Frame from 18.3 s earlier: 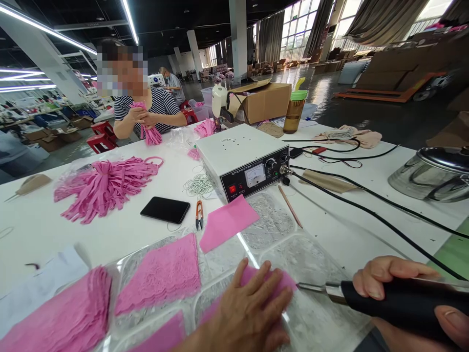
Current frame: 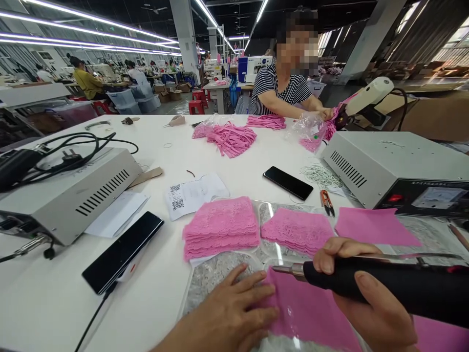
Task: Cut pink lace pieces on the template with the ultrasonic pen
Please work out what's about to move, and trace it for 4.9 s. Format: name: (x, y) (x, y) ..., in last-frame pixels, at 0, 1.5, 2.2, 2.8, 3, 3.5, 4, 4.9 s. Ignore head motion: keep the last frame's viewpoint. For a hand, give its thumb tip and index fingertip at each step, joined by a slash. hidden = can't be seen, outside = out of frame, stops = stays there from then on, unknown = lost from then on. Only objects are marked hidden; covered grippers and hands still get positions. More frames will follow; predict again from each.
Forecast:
black ultrasonic cutting pen with metal tip: (381, 284) (355, 284) (349, 296) (434, 289) (442, 287) (445, 287) (435, 283) (460, 286)
left hand: (269, 332)/(282, 317) (247, 347)/(261, 329) (246, 346)/(261, 335) (261, 303)/(276, 290) (265, 302)/(283, 290) (267, 303)/(281, 289) (266, 303)/(281, 288) (264, 297)/(280, 286)
right hand: (356, 267)/(344, 257) (343, 270)/(337, 267) (340, 284)/(330, 279) (409, 270)/(394, 262) (416, 270)/(400, 261) (420, 274)/(402, 263) (401, 267)/(386, 260) (427, 269)/(409, 263)

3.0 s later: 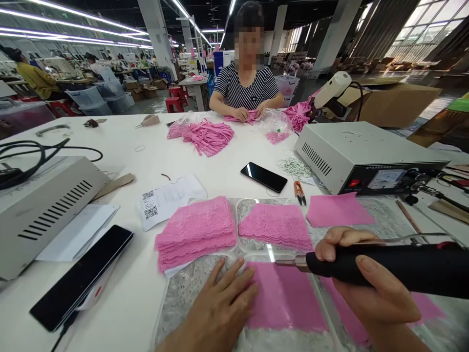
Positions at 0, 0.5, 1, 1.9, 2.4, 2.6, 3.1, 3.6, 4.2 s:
black ultrasonic cutting pen with metal tip: (380, 267) (382, 266) (373, 264) (393, 263) (424, 265) (420, 262) (453, 274) (457, 276) outside
right hand: (360, 254)/(349, 247) (363, 257)/(350, 248) (349, 253)/(338, 248) (369, 251)/(356, 247) (410, 250)/(396, 245) (401, 250)/(389, 246) (429, 262)/(408, 254) (424, 265)/(410, 260) (463, 293)/(434, 285)

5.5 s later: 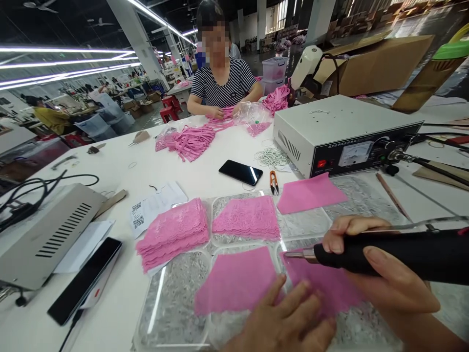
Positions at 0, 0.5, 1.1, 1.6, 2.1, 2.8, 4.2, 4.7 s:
black ultrasonic cutting pen with metal tip: (383, 252) (367, 252) (375, 250) (411, 250) (408, 258) (437, 273) (430, 252) (441, 248)
left hand: outside/(329, 320) (332, 343)/(340, 321) outside/(339, 319) (323, 340)/(333, 334) (321, 347)/(334, 339) outside (308, 309)/(301, 274) (306, 305)/(301, 275)
right hand: (364, 244)/(353, 237) (356, 243)/(353, 240) (353, 238)/(342, 234) (391, 244)/(371, 237) (383, 253)/(368, 249) (416, 267)/(395, 268) (404, 236)/(394, 232) (419, 233)/(409, 230)

